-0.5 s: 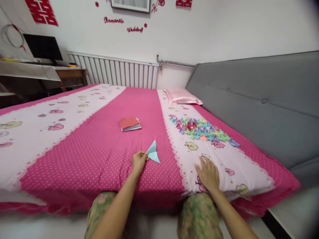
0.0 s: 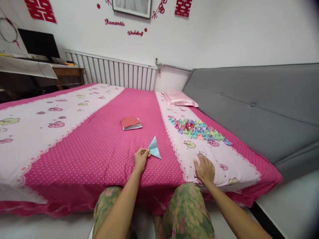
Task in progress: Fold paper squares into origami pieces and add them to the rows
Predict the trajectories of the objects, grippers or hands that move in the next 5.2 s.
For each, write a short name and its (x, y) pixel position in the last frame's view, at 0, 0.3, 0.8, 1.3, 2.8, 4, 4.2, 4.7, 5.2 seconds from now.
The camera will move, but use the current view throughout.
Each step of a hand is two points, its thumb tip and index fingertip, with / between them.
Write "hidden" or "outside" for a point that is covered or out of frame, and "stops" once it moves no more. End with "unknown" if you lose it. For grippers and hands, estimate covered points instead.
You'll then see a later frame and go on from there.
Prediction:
light blue origami paper: (155, 149) (154, 149) (153, 149) (143, 151) (171, 121) (174, 131) (174, 131) (173, 132) (170, 129)
left hand: (150, 149)/(148, 150) (149, 149)/(148, 150) (149, 150)/(147, 151) (139, 149)/(137, 151) (167, 124)/(166, 127) (171, 130)/(170, 133) (171, 131)/(170, 134) (169, 130)/(169, 133) (167, 127)/(167, 131)
right hand: (196, 161)/(199, 155) (196, 161)/(199, 155) (196, 163)/(198, 156) (198, 165)/(201, 158) (170, 125)/(171, 118) (173, 124)/(173, 126) (174, 122)/(175, 126) (177, 119)/(176, 121) (174, 122)/(172, 122)

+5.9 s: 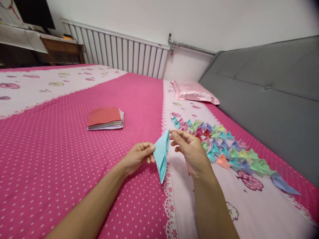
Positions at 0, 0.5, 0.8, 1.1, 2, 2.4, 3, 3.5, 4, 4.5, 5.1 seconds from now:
light blue origami paper: (162, 154) (163, 155) (163, 156) (164, 156) (156, 147) (159, 152) (162, 153) (159, 152) (158, 148) (152, 149) (151, 147)
left hand: (156, 147)/(156, 154) (157, 148)/(156, 156) (157, 148)/(156, 156) (158, 149)/(157, 157) (152, 143)/(153, 149) (154, 146)/(154, 152) (155, 147)/(155, 154) (154, 144)/(152, 146) (157, 147)/(158, 139) (152, 146)/(154, 135) (149, 142)/(149, 131)
right hand: (173, 133)/(170, 133) (172, 134)/(170, 133) (171, 138)/(170, 132) (170, 141)/(169, 132) (161, 149)/(158, 134) (163, 145)/(160, 133) (163, 148)/(159, 135) (154, 148)/(151, 139) (159, 145)/(156, 136) (160, 148)/(149, 138) (167, 151)/(150, 139)

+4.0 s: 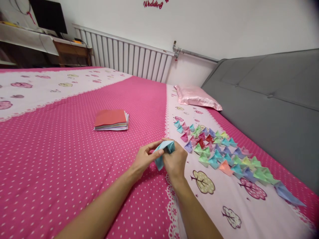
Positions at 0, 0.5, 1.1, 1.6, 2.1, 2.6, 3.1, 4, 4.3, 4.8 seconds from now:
light blue origami paper: (163, 151) (158, 151) (157, 149) (161, 155) (163, 151) (158, 144) (162, 153) (163, 152) (164, 149) (159, 152)
left hand: (163, 149)/(164, 142) (158, 148)/(159, 138) (155, 144)/(155, 134) (162, 150)/(161, 145) (166, 158)/(168, 158) (162, 150)/(165, 148) (158, 145)/(162, 152) (158, 145)/(162, 151) (158, 144)/(163, 149) (157, 145)/(162, 149)
right hand: (165, 147)/(162, 138) (165, 150)/(155, 140) (172, 153)/(156, 142) (166, 143)/(164, 145) (167, 140)/(166, 141) (165, 144)/(165, 146) (168, 149)/(167, 152) (169, 147)/(169, 150) (170, 145)/(170, 148) (168, 149)/(164, 138)

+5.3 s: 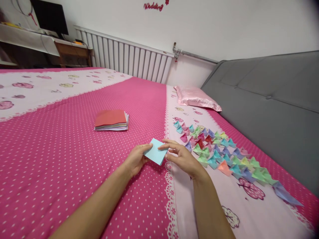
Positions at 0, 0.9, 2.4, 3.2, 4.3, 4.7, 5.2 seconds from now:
light blue origami paper: (156, 151) (159, 153) (161, 152) (167, 155) (163, 161) (157, 148) (158, 149)
left hand: (153, 145)/(157, 146) (158, 147)/(162, 148) (159, 148)/(163, 152) (162, 150)/(166, 157) (164, 157)/(168, 152) (160, 150)/(162, 153) (162, 152)/(163, 157)
right hand: (166, 156)/(159, 149) (161, 149)/(164, 151) (167, 144)/(170, 143) (168, 143)/(167, 146) (164, 144)/(163, 152) (166, 145)/(165, 135) (164, 148)/(162, 137)

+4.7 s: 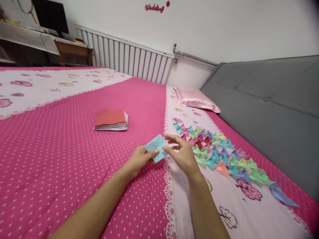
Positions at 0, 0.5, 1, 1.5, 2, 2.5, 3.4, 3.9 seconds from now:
left hand: (160, 150)/(161, 153) (161, 153)/(162, 157) (159, 150)/(162, 155) (153, 150)/(160, 150) (158, 148)/(162, 152) (159, 149)/(163, 153) (153, 141)/(161, 147) (160, 150)/(161, 152)
right hand: (165, 146)/(165, 135) (164, 148)/(162, 138) (164, 148)/(162, 145) (171, 151)/(160, 147) (169, 152)/(161, 153) (160, 149)/(164, 144) (169, 147)/(168, 140) (166, 150)/(164, 144)

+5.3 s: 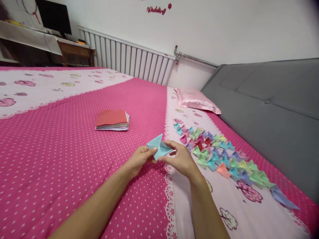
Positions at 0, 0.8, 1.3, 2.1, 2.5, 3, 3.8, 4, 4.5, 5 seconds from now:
left hand: (158, 148)/(161, 155) (164, 154)/(164, 156) (161, 149)/(161, 156) (160, 150)/(164, 151) (158, 148)/(162, 150) (160, 150)/(163, 150) (164, 155)/(162, 157) (164, 156)/(161, 159) (164, 155)/(162, 156) (162, 152)/(162, 148)
right hand: (160, 157)/(161, 143) (163, 148)/(162, 151) (162, 151)/(163, 154) (161, 149)/(160, 144) (165, 148)/(160, 144) (169, 151)/(156, 148) (164, 148)/(163, 151) (163, 149)/(161, 151) (164, 149)/(163, 150) (168, 148)/(167, 150)

